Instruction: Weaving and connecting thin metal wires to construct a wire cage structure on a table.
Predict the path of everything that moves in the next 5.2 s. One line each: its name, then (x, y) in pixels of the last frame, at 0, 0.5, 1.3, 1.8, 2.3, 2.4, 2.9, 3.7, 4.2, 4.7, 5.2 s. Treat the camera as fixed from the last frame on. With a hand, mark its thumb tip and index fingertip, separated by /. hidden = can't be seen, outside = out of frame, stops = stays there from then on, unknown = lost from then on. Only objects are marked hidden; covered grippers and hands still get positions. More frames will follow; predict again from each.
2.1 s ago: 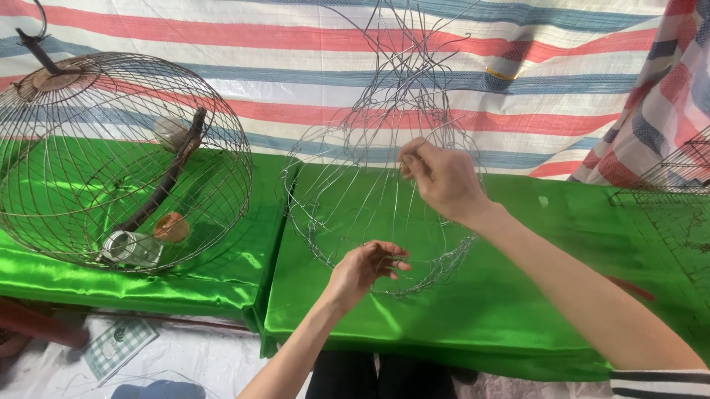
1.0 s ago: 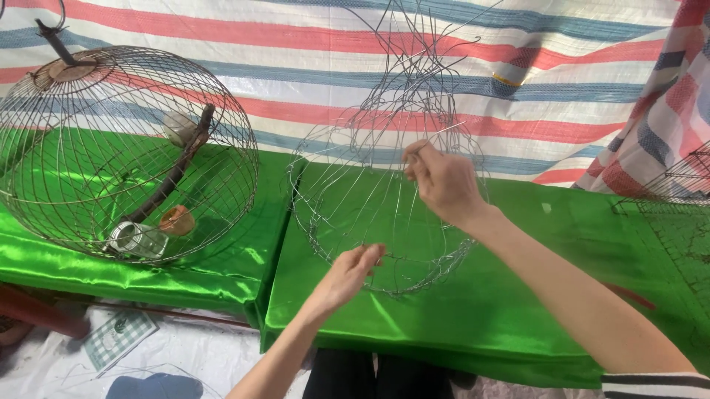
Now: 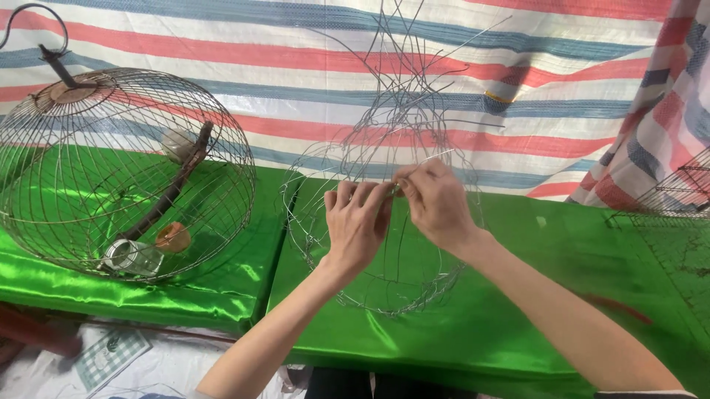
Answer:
thin metal wire piece: (396, 194) (397, 193) (401, 197) (399, 194) (397, 194) (396, 194) (403, 193) (407, 191) (406, 198) (405, 206) (396, 208)
left hand: (388, 197)/(394, 186) (391, 192)/(394, 181) (390, 186)/(398, 181) (392, 186)/(398, 184) (396, 180)/(393, 181) (399, 179)/(396, 184) (405, 169)/(408, 175) (409, 170)/(417, 168) (407, 179)/(420, 179) (393, 200)/(412, 200) (386, 231)/(404, 225)
right hand: (400, 178)/(395, 181) (400, 180)/(394, 171) (441, 198)/(441, 181) (394, 221)/(401, 192) (392, 216)/(401, 199) (391, 214)/(401, 196) (396, 208)/(397, 195) (405, 197)/(400, 194) (403, 187)/(399, 194) (400, 189)/(393, 192) (401, 190)/(393, 191)

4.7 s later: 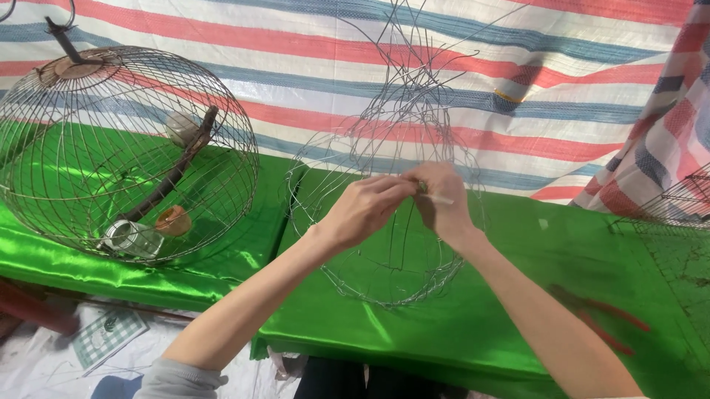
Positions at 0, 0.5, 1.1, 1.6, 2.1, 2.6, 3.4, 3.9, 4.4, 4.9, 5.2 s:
thin metal wire piece: (409, 199) (401, 201) (396, 205) stops
left hand: (398, 192)/(418, 193) (389, 223)/(408, 219) (365, 228)/(401, 218) (370, 219)/(363, 223) (388, 228)/(394, 223) (402, 232)/(398, 231) (392, 235)/(392, 234) (398, 234)/(396, 230) (398, 230)/(395, 242) (400, 233)/(396, 241) (402, 237)/(398, 240)
right hand: (405, 182)/(398, 184) (406, 183)/(398, 184) (399, 185)/(399, 183) (399, 185)/(399, 183) (396, 184)/(399, 183) (395, 184)/(398, 183) (394, 184)/(398, 184) (396, 190)/(398, 182) (398, 204)/(398, 184) stops

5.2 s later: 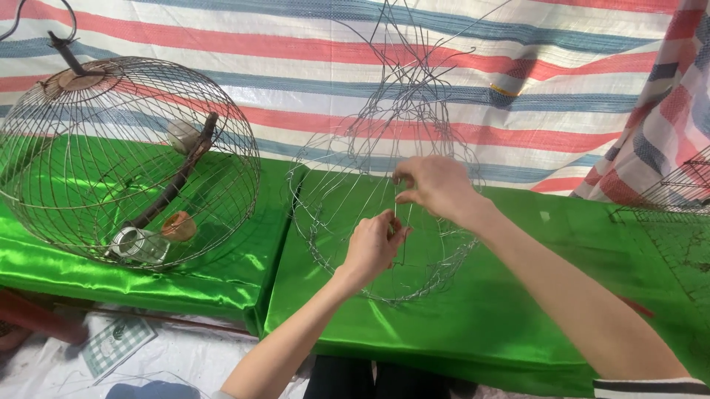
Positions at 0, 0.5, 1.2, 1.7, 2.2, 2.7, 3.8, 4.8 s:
thin metal wire piece: (396, 206) (396, 202) (396, 201) (393, 197) (398, 196) (396, 195) (396, 196) (400, 191)
left hand: (404, 233)/(400, 235) (394, 222)/(400, 217) (393, 224)/(400, 220) (383, 208)/(386, 187) (397, 181)/(385, 171) (381, 188)/(379, 199) (406, 166)/(397, 195) (395, 170)/(400, 170)
right hand: (399, 198)/(398, 185) (401, 190)/(398, 180) (400, 182)/(402, 173) (400, 181)/(407, 184) (401, 188)/(402, 195) (408, 175)/(404, 162) (400, 170)/(391, 175) (407, 170)/(408, 145)

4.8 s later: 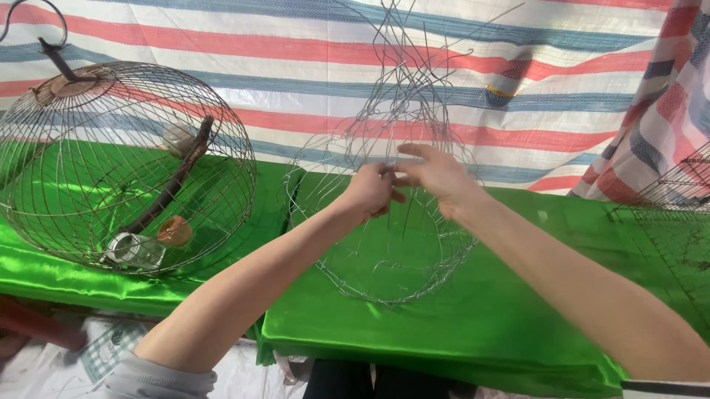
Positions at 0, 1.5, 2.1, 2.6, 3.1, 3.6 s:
thin metal wire piece: (395, 194) (391, 165) (393, 215) hidden hidden hidden
left hand: (391, 173)/(395, 173) (387, 176)/(393, 191) (352, 177)/(363, 165) (273, 225)/(279, 211) (293, 225)/(284, 212) (310, 226)/(285, 215)
right hand: (402, 173)/(403, 147) (404, 131)/(395, 134) (449, 145)/(445, 130) (510, 202)/(499, 188) (498, 212)/(484, 197) (508, 215)/(490, 205)

